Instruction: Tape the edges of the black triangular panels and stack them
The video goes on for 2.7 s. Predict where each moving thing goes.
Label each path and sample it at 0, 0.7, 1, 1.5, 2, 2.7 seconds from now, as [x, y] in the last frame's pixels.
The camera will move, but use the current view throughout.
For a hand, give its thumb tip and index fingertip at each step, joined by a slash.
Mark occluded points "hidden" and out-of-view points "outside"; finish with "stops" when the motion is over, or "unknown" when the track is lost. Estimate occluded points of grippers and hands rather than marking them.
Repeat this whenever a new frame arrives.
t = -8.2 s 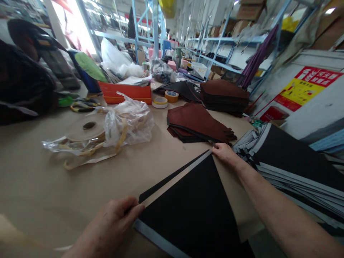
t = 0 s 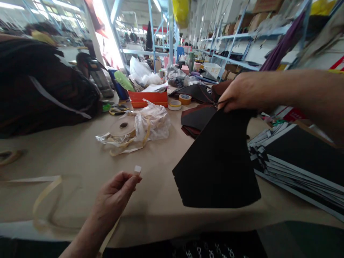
black triangular panel: [220, 165] [202, 167] stops
long beige tape strip trailing from a roll: [110, 235] [140, 224] [154, 217] [218, 197] [215, 194] [214, 195]
small knife with yellow handle: [220, 103] [218, 177] [221, 188] [247, 181] [260, 177] [260, 175]
left hand: [141, 177]/[138, 182] [196, 202]/[190, 213] [202, 204]/[200, 213] [210, 205]/[205, 215] [204, 199]/[196, 210] [203, 199]/[195, 210]
right hand: [214, 114]/[215, 112] [207, 189]/[204, 189] [211, 200]/[214, 203] [244, 187]/[247, 191] [257, 182]/[260, 187] [258, 180]/[258, 181]

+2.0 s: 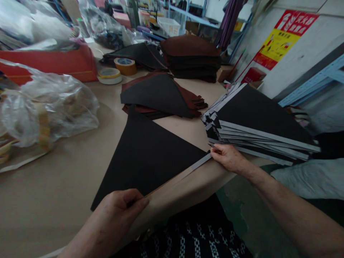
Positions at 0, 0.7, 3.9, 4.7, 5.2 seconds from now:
long beige tape strip trailing from a roll: [167, 185] [165, 186] outside outside outside
small knife with yellow handle: [214, 148] [214, 146] [134, 202] [124, 242] [125, 241]
right hand: [212, 154]/[215, 158] [212, 153]/[212, 153] [125, 220]/[116, 202] [116, 237]/[119, 238] [121, 233]/[124, 237]

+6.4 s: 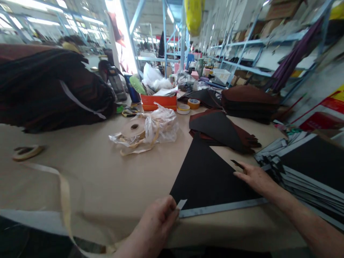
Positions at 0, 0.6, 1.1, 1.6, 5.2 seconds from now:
black triangular panel: [210, 181] [223, 212] [223, 216] stops
long beige tape strip trailing from a roll: [102, 252] [188, 202] [127, 245] [199, 193] [106, 243]
small knife with yellow handle: [239, 166] [266, 244] [223, 197] [226, 164] [174, 187]
left hand: [175, 210]/[173, 217] [182, 203]/[181, 212] [200, 214]/[196, 221] [190, 202]/[184, 213] unknown
right hand: [236, 172]/[234, 167] [267, 254]/[267, 257] [214, 211]/[210, 204] [223, 172]/[226, 174] [173, 191]/[176, 193]

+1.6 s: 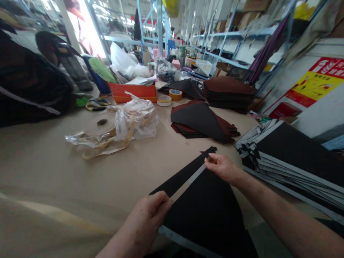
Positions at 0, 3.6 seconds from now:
long beige tape strip trailing from a roll: [180, 191] outside
small knife with yellow handle: [209, 157] [153, 189]
right hand: [205, 165]/[208, 167] [151, 195]/[156, 195]

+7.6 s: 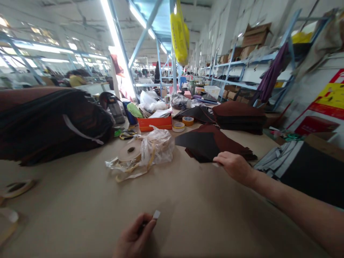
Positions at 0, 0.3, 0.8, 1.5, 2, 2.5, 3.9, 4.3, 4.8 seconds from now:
black triangular panel: [202, 145] [198, 192] [197, 188] stops
long beige tape strip trailing from a roll: [156, 216] outside outside [221, 227] [236, 235] [227, 232] [222, 217] [201, 222] [141, 241]
small knife with yellow handle: [217, 164] [228, 226] [232, 224] [264, 203] [265, 201] [266, 201] [246, 191] [243, 194] [245, 195]
left hand: [157, 222]/[154, 232] [175, 238]/[172, 250] [216, 247]/outside [213, 233]/[203, 244] [249, 239]/[246, 251] [251, 223]/[247, 231] [216, 221]/[209, 231] [191, 228]/[184, 238] [81, 254]/outside
right hand: [220, 164]/[214, 166] [229, 221]/[220, 221] [224, 241]/[226, 242] [261, 208]/[262, 211] [260, 207]/[261, 210] [262, 208]/[263, 211] [241, 195]/[243, 203] [235, 200]/[240, 203] [235, 201]/[239, 204]

